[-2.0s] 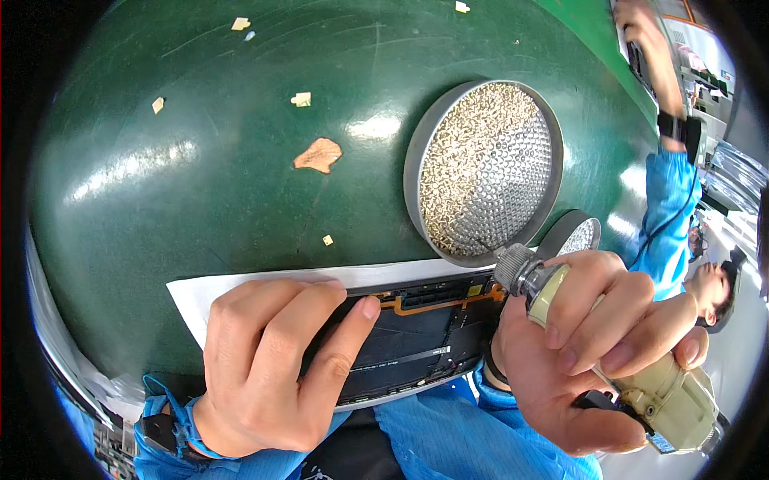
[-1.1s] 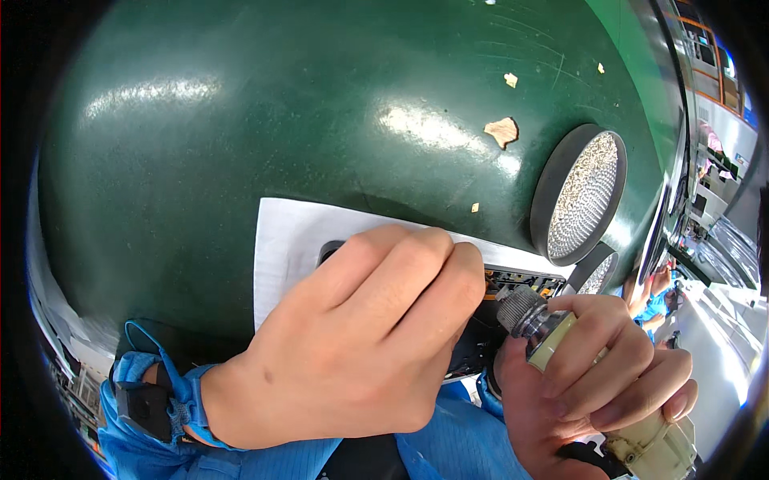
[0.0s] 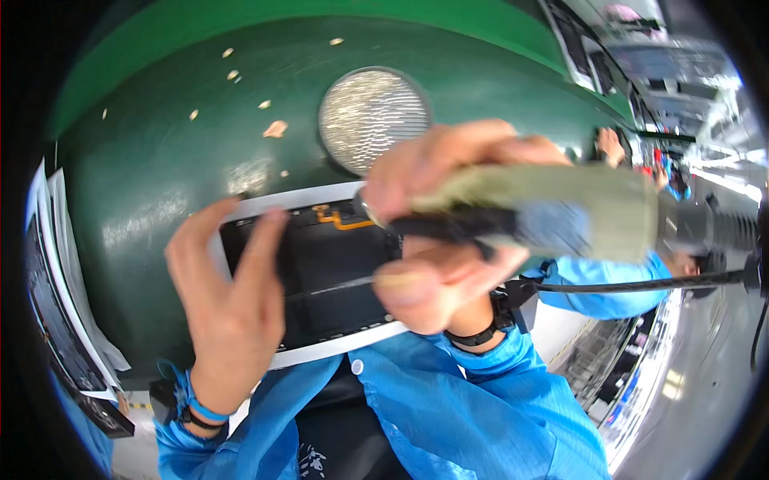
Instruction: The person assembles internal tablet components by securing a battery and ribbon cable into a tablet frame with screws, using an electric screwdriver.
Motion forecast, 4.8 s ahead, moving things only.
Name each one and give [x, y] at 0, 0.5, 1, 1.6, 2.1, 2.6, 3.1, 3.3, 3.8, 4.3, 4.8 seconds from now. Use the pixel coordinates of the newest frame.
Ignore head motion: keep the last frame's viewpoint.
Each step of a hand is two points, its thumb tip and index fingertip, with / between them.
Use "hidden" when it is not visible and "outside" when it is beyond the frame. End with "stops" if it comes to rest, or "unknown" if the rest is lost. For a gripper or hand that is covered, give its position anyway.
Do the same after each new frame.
cream electric screwdriver: [529, 210] [647, 150] stops
small round gray screw tray: [486, 180] [486, 180] [486, 180] [486, 180] [481, 209] [406, 283] [406, 283] [402, 282] [413, 298] [407, 315] [402, 319]
black tablet frame on white foam sheet: [318, 274] [337, 288] [145, 22] hidden hidden hidden hidden hidden hidden hidden hidden
left hand: [251, 269]/[267, 214] [234, 308]/[209, 274] [166, 311]/[139, 288] [262, 290]/[266, 273] [319, 228]/[338, 200] [273, 202]/[248, 148] [272, 212]/[251, 157] [272, 211]/[254, 159] [281, 206]/[269, 164] [287, 208]/[282, 173] [289, 207]/[288, 179]
right hand: [381, 302]/[505, 118] [435, 260]/[445, 255] outside [318, 268]/[368, 231] [441, 225]/[516, 190] [379, 334]/[418, 227] [388, 317]/[445, 219] [360, 301]/[442, 223] [370, 322]/[430, 246] [372, 339]/[430, 264] [370, 353]/[419, 284]

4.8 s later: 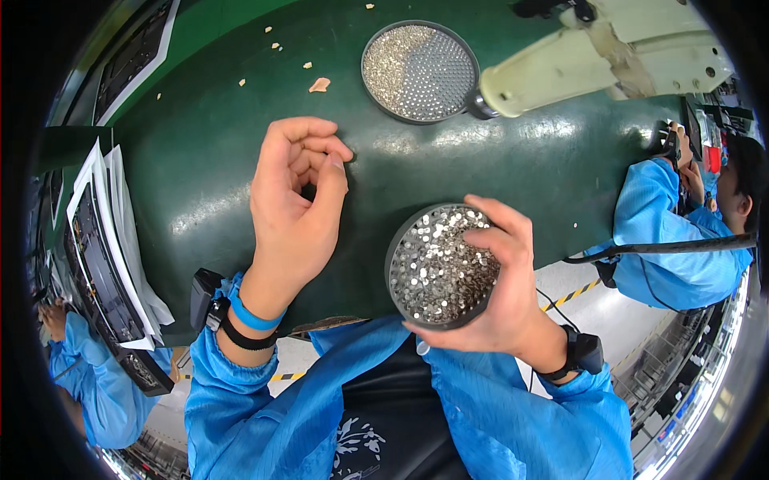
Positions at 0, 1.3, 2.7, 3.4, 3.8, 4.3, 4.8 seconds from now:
small round gray screw tray: [443, 266] [447, 267] [550, 141] stops
black tablet frame on white foam sheet: hidden hidden outside outside outside [281, 207] [391, 247]
left hand: [334, 156]/[331, 128] [336, 159]/[336, 134] [365, 172]/[362, 147] [374, 166]/[376, 138] [166, 114]/[240, 52] [237, 310]/[228, 262] [313, 290]/[310, 245]
right hand: [419, 317]/[469, 233] [415, 330]/[491, 234] outside outside outside [339, 301]/[339, 283] [506, 233]/[520, 243]

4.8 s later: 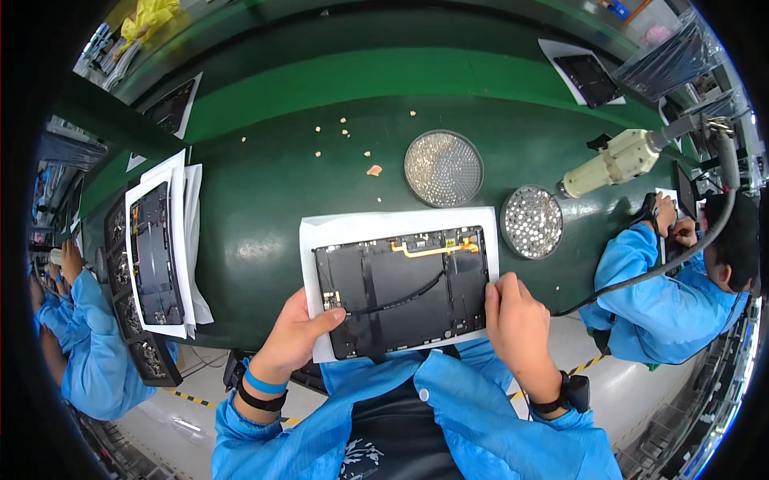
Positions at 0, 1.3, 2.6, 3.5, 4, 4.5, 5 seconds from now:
cream electric screwdriver: [612, 163] [605, 248] [584, 252] [563, 231] [590, 248] [548, 233] [534, 222]
black tablet frame on white foam sheet: [402, 292] [411, 260] stops
left hand: [342, 313]/[343, 284] [387, 254]/[400, 220] [411, 289]/[411, 262] [406, 268]/[416, 240] [395, 255]/[399, 224] [388, 263]/[400, 234] [391, 270]/[402, 239]
right hand: [490, 289]/[501, 297] [579, 221]/[604, 189] [574, 248]/[570, 161] [529, 228]/[521, 149] [569, 260]/[573, 175] [510, 227]/[520, 134] [480, 213]/[494, 124]

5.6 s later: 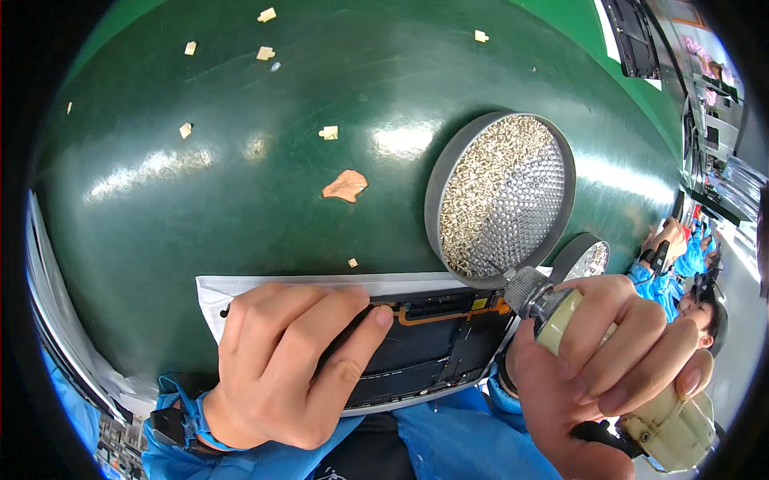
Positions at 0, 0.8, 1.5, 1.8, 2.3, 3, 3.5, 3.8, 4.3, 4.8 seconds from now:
cream electric screwdriver: [619, 372] [624, 416] [560, 413] [558, 418] [553, 437] [634, 358] [631, 364] [635, 365] [611, 425] [589, 434]
left hand: [356, 343]/[373, 307] [350, 339]/[381, 306] [376, 339]/[392, 304] [376, 340]/[389, 308] [383, 347]/[394, 317] [358, 341]/[378, 304] [346, 340]/[374, 314] unknown

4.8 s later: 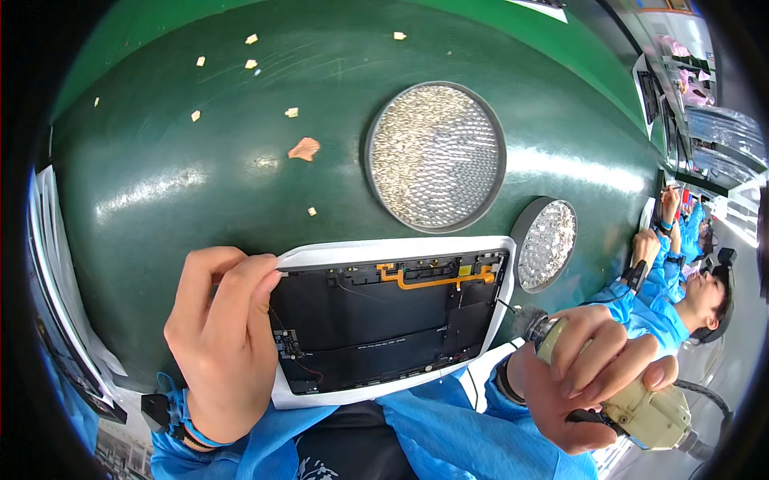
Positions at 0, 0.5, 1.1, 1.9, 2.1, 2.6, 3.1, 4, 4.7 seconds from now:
cream electric screwdriver: [607, 378] [549, 386] [580, 354] [615, 305] [747, 286] stops
black tablet frame on white foam sheet: [387, 322] [373, 332] [409, 306] [403, 308] [412, 324] outside outside hidden hidden
black tablet frame on white foam sheet: outside outside outside outside outside outside outside [613, 55] [619, 81]
black tablet frame on white foam sheet: hidden hidden hidden [598, 43] [598, 43] [598, 43] [598, 43] [598, 43] [556, 19]
left hand: [264, 277]/[266, 261] [281, 289]/[284, 248] [320, 279]/[340, 231] [311, 320]/[284, 284] [286, 321]/[270, 294] unknown
right hand: [593, 463]/[652, 378] [556, 450]/[605, 412] [517, 441]/[658, 329] [602, 358]/[658, 295] [558, 378]/[625, 384] outside outside [624, 113]/[622, 111] [562, 47]/[564, 49]

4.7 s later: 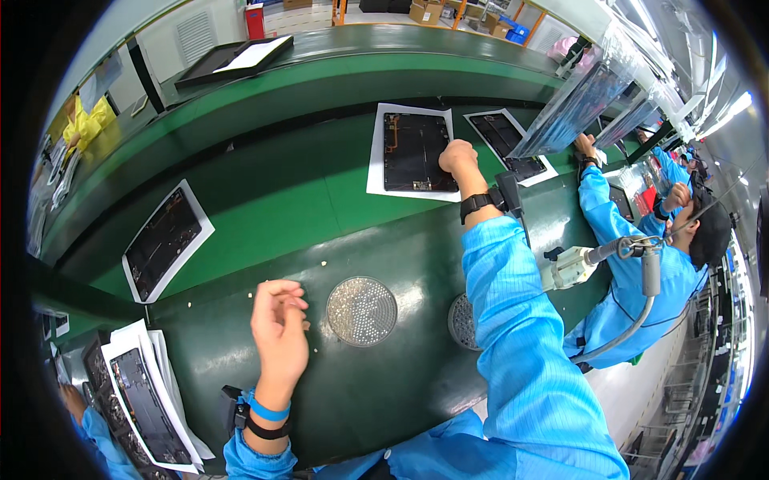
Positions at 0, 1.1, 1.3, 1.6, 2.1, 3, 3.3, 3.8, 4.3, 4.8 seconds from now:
cream electric screwdriver: [567, 269] [567, 269] [567, 269] [567, 269] [548, 273] [523, 327] [519, 326] [493, 361] [485, 352] [511, 359]
black tablet frame on white foam sheet: [418, 152] [347, 429] [367, 404] [377, 395] [387, 394] stops
left hand: [292, 297]/[294, 285] [305, 455]/[299, 430] [324, 427]/[323, 410] [311, 421]/[306, 431] [353, 375]/[352, 364] [344, 384]/[347, 362] [345, 385]/[348, 361] [356, 392]/[354, 360] [365, 389]/[356, 357] [362, 391]/[362, 369]
right hand: [447, 159]/[453, 156] outside/[416, 475] [429, 389]/[442, 386] [441, 366]/[455, 362] [509, 267]/[550, 251] [495, 343]/[508, 299] [485, 338]/[502, 298] [452, 395]/[471, 337] [441, 376]/[458, 324] [474, 411]/[486, 338]

